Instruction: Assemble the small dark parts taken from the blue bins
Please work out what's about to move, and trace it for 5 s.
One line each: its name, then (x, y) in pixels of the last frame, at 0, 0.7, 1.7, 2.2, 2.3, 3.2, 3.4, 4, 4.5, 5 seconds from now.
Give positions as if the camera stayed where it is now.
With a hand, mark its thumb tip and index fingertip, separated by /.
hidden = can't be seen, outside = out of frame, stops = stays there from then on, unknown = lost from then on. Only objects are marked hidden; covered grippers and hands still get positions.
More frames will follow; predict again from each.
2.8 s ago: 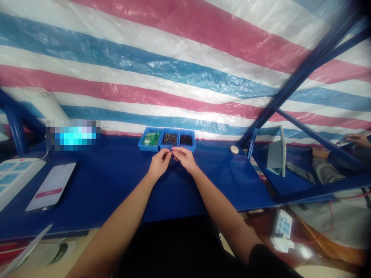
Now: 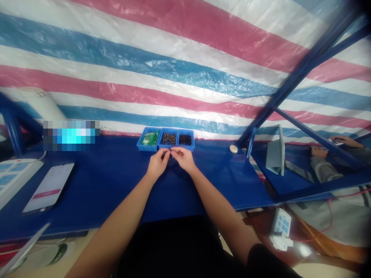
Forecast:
small dark part assembly: (170, 151) (170, 150) (170, 150) (170, 150) (170, 151) (165, 150) (162, 148) (166, 150) (169, 152) (169, 152)
left hand: (169, 154)/(170, 153) (169, 154)/(170, 152) (169, 154)/(170, 152) (170, 154)/(170, 151) (170, 154)/(170, 152) (165, 152)/(166, 149) (161, 151)/(162, 148) (164, 152)/(166, 150) (168, 154)/(169, 152) (169, 155)/(170, 153)
right hand: (172, 153)/(171, 149) (172, 153)/(171, 149) (172, 153)/(171, 149) (172, 152)/(171, 149) (172, 153)/(171, 149) (174, 155)/(170, 153) (169, 162)/(165, 158) (172, 159)/(169, 159) (174, 154)/(170, 152) (173, 153)/(170, 151)

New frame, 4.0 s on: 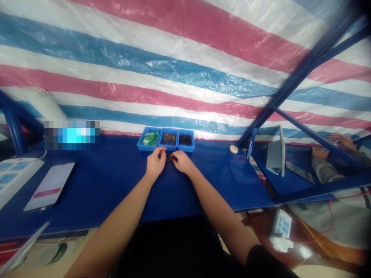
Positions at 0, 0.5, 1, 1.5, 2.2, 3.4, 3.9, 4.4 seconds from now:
right hand: (172, 159)/(169, 159) (174, 154)/(170, 152) stops

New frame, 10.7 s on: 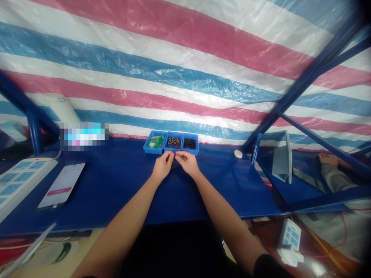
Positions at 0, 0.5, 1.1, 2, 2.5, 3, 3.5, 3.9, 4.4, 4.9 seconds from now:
small dark part assembly: (174, 154) (172, 154) (163, 153) (167, 154) (175, 155) stops
left hand: (174, 156)/(175, 158) (171, 155)/(172, 156) (162, 152)/(165, 155) (168, 154)/(170, 155) (175, 158)/(176, 157) stops
right hand: (176, 157)/(176, 153) (177, 156)/(176, 153) (173, 164)/(171, 162) (177, 162)/(174, 163) (178, 156)/(176, 155) stops

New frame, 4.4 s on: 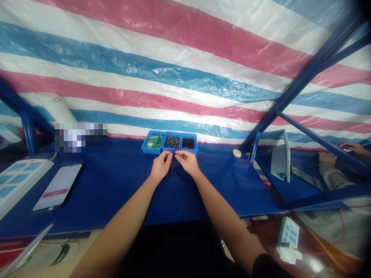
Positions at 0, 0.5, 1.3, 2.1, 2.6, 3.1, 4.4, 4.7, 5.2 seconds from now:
small dark part assembly: (173, 154) (173, 154) (174, 153) (173, 154) (173, 154) (173, 154) (165, 151) stops
left hand: (172, 155)/(172, 156) (172, 156)/(173, 157) (173, 156)/(173, 154) (172, 155)/(172, 157) (172, 155)/(172, 158) (171, 155)/(172, 157) (164, 152)/(166, 152) stops
right hand: (177, 156)/(176, 152) (176, 156)/(175, 152) (177, 155)/(176, 152) (176, 156)/(175, 152) (176, 156)/(175, 152) (176, 156)/(175, 152) (171, 164)/(169, 162) (168, 166)/(167, 163) (170, 167)/(168, 165)

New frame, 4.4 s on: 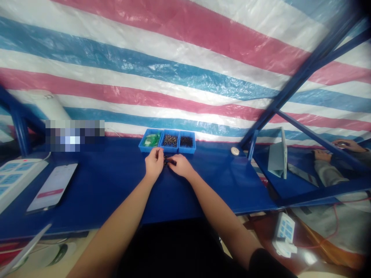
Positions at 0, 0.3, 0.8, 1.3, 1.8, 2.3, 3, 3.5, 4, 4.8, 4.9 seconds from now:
small dark part assembly: (162, 150) (162, 151) (163, 151) (165, 151) (172, 152) stops
left hand: (162, 151)/(163, 151) (162, 152)/(163, 151) (163, 152)/(164, 151) (165, 153)/(166, 152) (172, 157)/(173, 153) (171, 155)/(171, 153) stops
right hand: (169, 163)/(167, 160) (165, 165)/(165, 162) (168, 166)/(166, 164) (174, 154)/(171, 152) (173, 154)/(172, 150) stops

